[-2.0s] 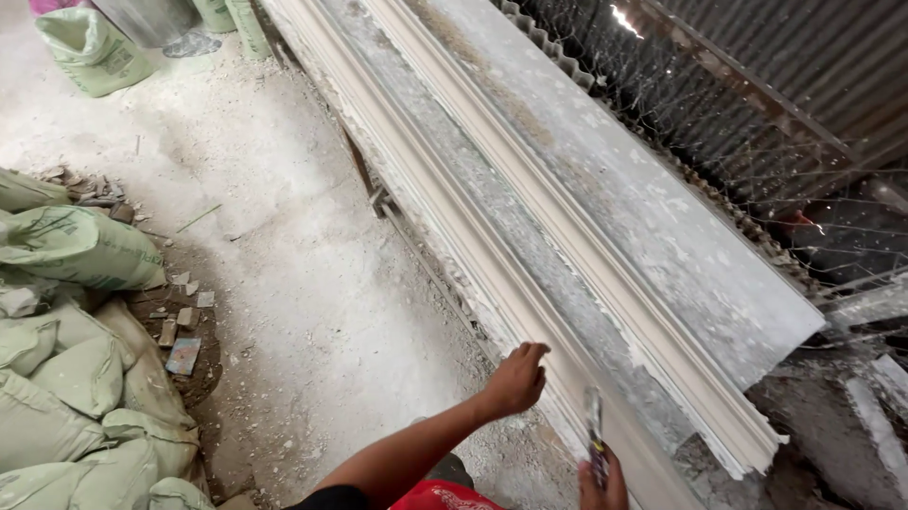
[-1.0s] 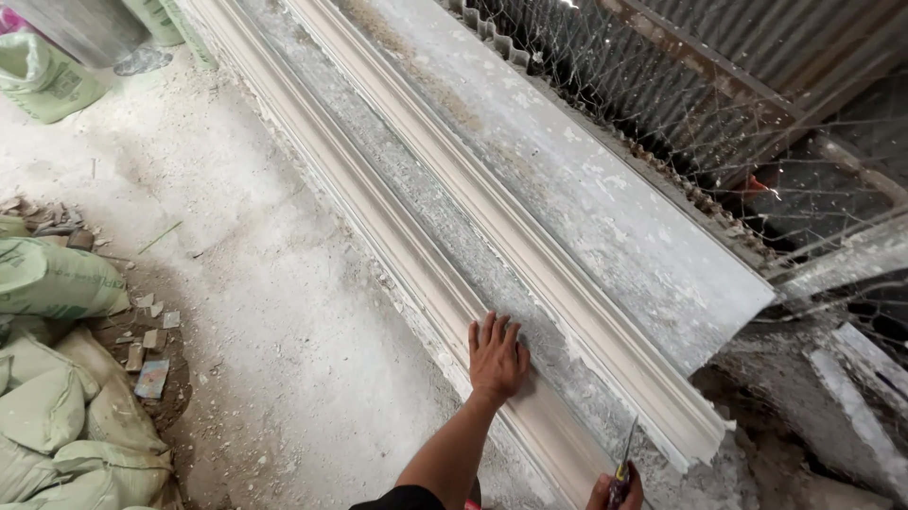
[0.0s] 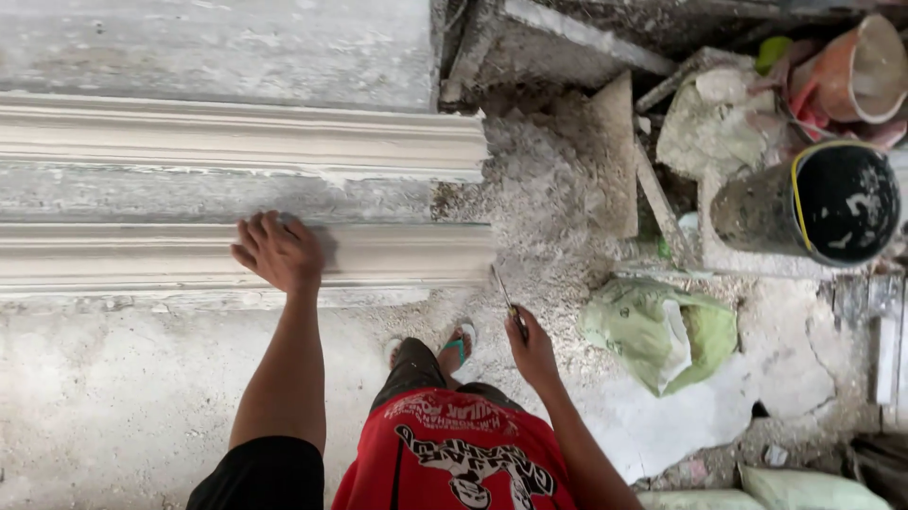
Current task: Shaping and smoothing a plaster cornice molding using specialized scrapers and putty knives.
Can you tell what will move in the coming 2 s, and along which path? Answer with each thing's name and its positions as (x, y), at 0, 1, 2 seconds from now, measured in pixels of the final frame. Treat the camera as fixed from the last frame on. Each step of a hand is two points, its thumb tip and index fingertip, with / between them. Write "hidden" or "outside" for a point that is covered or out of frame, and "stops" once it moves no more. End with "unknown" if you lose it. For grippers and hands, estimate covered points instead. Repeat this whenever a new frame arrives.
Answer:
putty knife with dark and yellow handle: (511, 306) (525, 304) (538, 306)
right hand: (508, 322)/(514, 310) (521, 314)/(526, 301) (537, 323)/(540, 313)

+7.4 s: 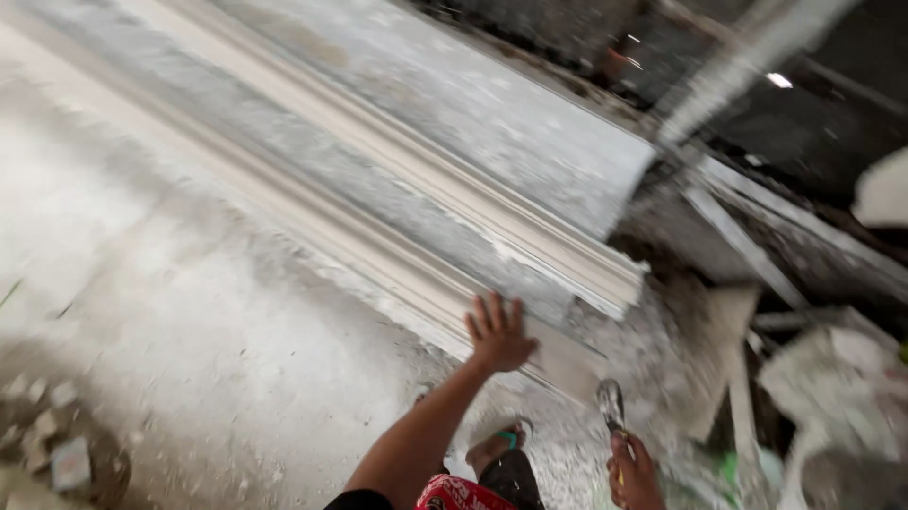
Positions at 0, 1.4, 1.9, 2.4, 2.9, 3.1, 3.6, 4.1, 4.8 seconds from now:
putty knife with dark and yellow handle: (614, 422) (650, 384) (643, 379) (625, 355) (624, 333) (648, 355) (650, 354) (636, 314) (621, 277)
left hand: (540, 338)/(515, 296) (518, 292)/(511, 259) (518, 290)/(509, 258) (517, 296)/(509, 261) stops
right hand: (623, 446)/(620, 441) (648, 393)/(639, 387) (640, 380)/(635, 373) (628, 369)/(622, 365) (631, 351)/(625, 345) (647, 361)/(642, 355) (648, 363)/(639, 359) (641, 329)/(632, 327) (634, 294)/(633, 288)

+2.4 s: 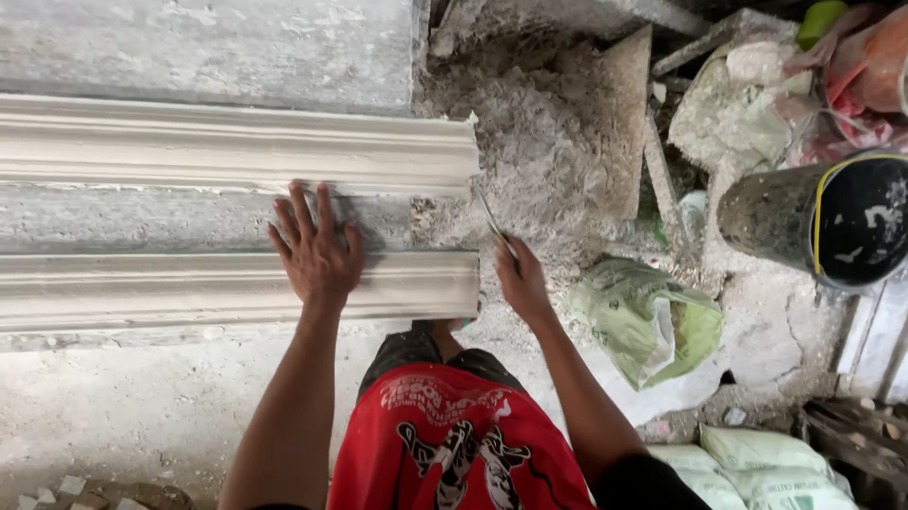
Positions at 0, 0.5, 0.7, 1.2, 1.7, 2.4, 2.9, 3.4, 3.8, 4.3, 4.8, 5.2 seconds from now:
putty knife with dark and yellow handle: (498, 232) (488, 213) (519, 230) (522, 225) (495, 186) (461, 151) (477, 138) (557, 250) (538, 319) (188, 426) outside outside
left hand: (346, 220)/(316, 178) (348, 219)/(314, 176) (348, 220)/(314, 179) (346, 224)/(313, 181) (346, 224)/(315, 181) (349, 228)/(320, 185) (346, 228)/(315, 185) (345, 227)/(313, 184) (355, 226)/(329, 194) (170, 465)/(203, 435) outside/(67, 502) outside
right hand: (503, 251)/(499, 242) (499, 234)/(495, 223) (518, 241)/(515, 229) (520, 240)/(514, 231) (502, 207)/(497, 201) (480, 173)/(481, 157) (484, 159)/(489, 140) (563, 262)/(543, 266) (527, 343)/(523, 341) (230, 443)/(239, 424) (108, 470)/(125, 457) outside

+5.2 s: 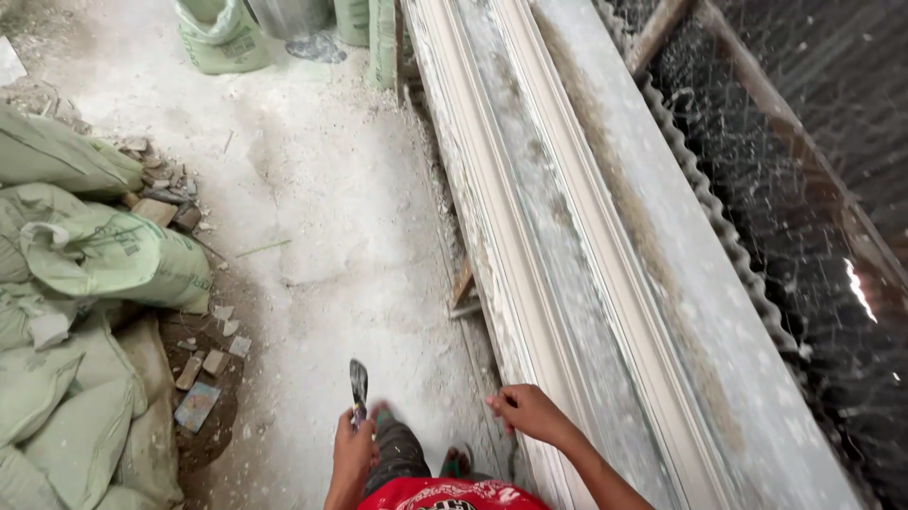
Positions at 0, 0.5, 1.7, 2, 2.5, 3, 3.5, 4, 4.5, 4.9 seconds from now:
putty knife with dark and yellow handle: (359, 399) (384, 177) outside outside outside outside outside outside stops
left hand: (371, 420)/(365, 406) (389, 187)/(384, 185) outside outside outside outside outside outside stops
right hand: (488, 398)/(503, 414) (469, 187)/(466, 186) outside outside stops

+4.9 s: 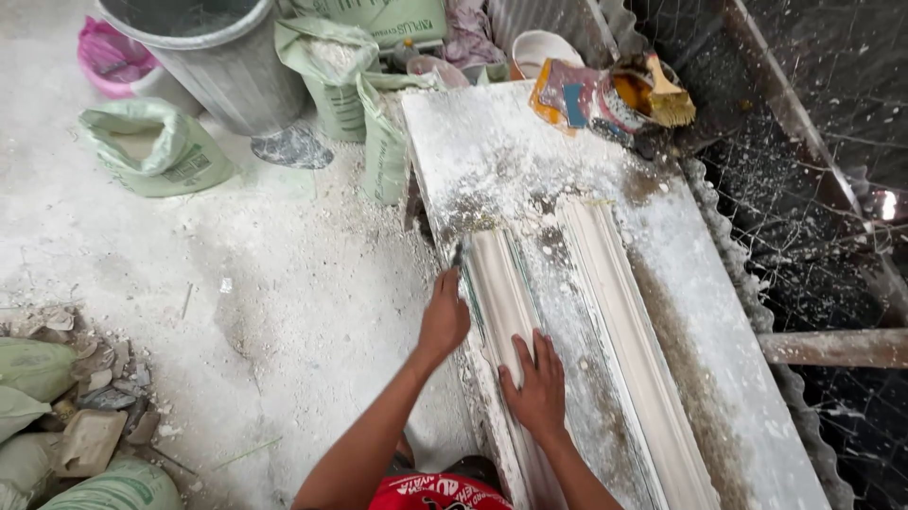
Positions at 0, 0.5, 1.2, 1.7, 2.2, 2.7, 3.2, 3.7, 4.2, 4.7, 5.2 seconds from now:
putty knife with dark and yellow handle: (457, 264) (460, 293) (365, 421) (402, 343) (424, 324) (443, 274) (444, 283) (440, 272) (448, 287) (451, 307) (457, 326)
left hand: (459, 303)/(455, 271) (469, 338)/(459, 302) (366, 426)/(361, 416) (407, 368)/(393, 348) (422, 355)/(415, 331) (425, 277)/(439, 267) (427, 283)/(435, 278) (423, 263)/(433, 261) (430, 281)/(437, 277) (432, 302)/(441, 297) (439, 321)/(445, 313)
right hand: (504, 370)/(519, 336) (499, 371)/(514, 338) (496, 375)/(511, 341) (508, 378)/(523, 343) (510, 367)/(524, 334) (498, 361)/(527, 336) (487, 369)/(530, 356) (473, 362)/(516, 353) (468, 364)/(511, 355) (468, 370)/(508, 357) (479, 415)/(528, 408)

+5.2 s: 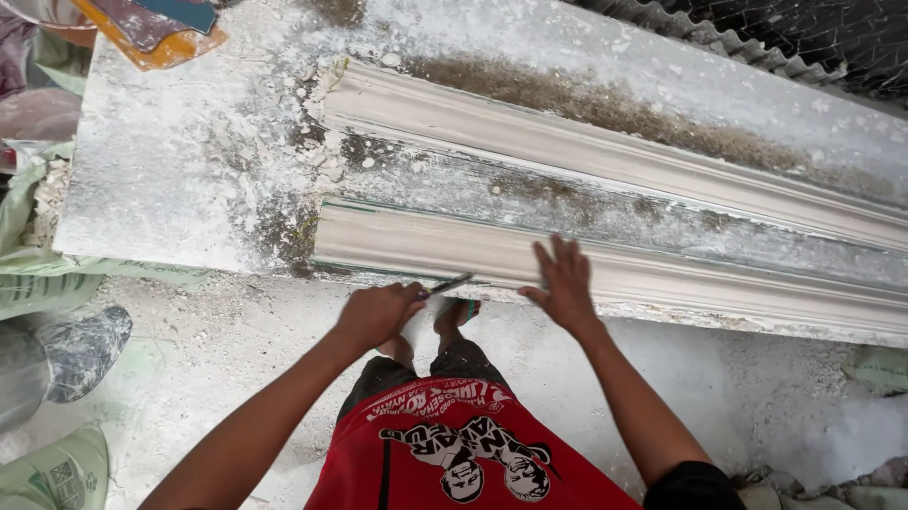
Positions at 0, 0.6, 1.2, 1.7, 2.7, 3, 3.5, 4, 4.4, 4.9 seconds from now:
putty knife with dark and yellow handle: (436, 289) (468, 292) (481, 288) (532, 289) (571, 292) (599, 298) (613, 307) (654, 314) (654, 316) (698, 321)
left hand: (425, 307)/(418, 294) (460, 309)/(450, 298) (474, 304)/(464, 291) (523, 303)/(509, 291) (548, 323)/(571, 302) (576, 323)/(597, 310) (592, 324)/(613, 316) (635, 335)/(652, 322) (637, 338)/(655, 325) (682, 352)/(696, 332)
right hand: (518, 292)/(531, 245) (547, 293)/(569, 248) (560, 289)/(577, 247) (587, 292)/(606, 251) (641, 297)/(668, 262) (641, 301)/(667, 263) (655, 306)/(663, 265) (676, 309)/(691, 270) (735, 316)/(754, 284) (738, 312)/(756, 281)

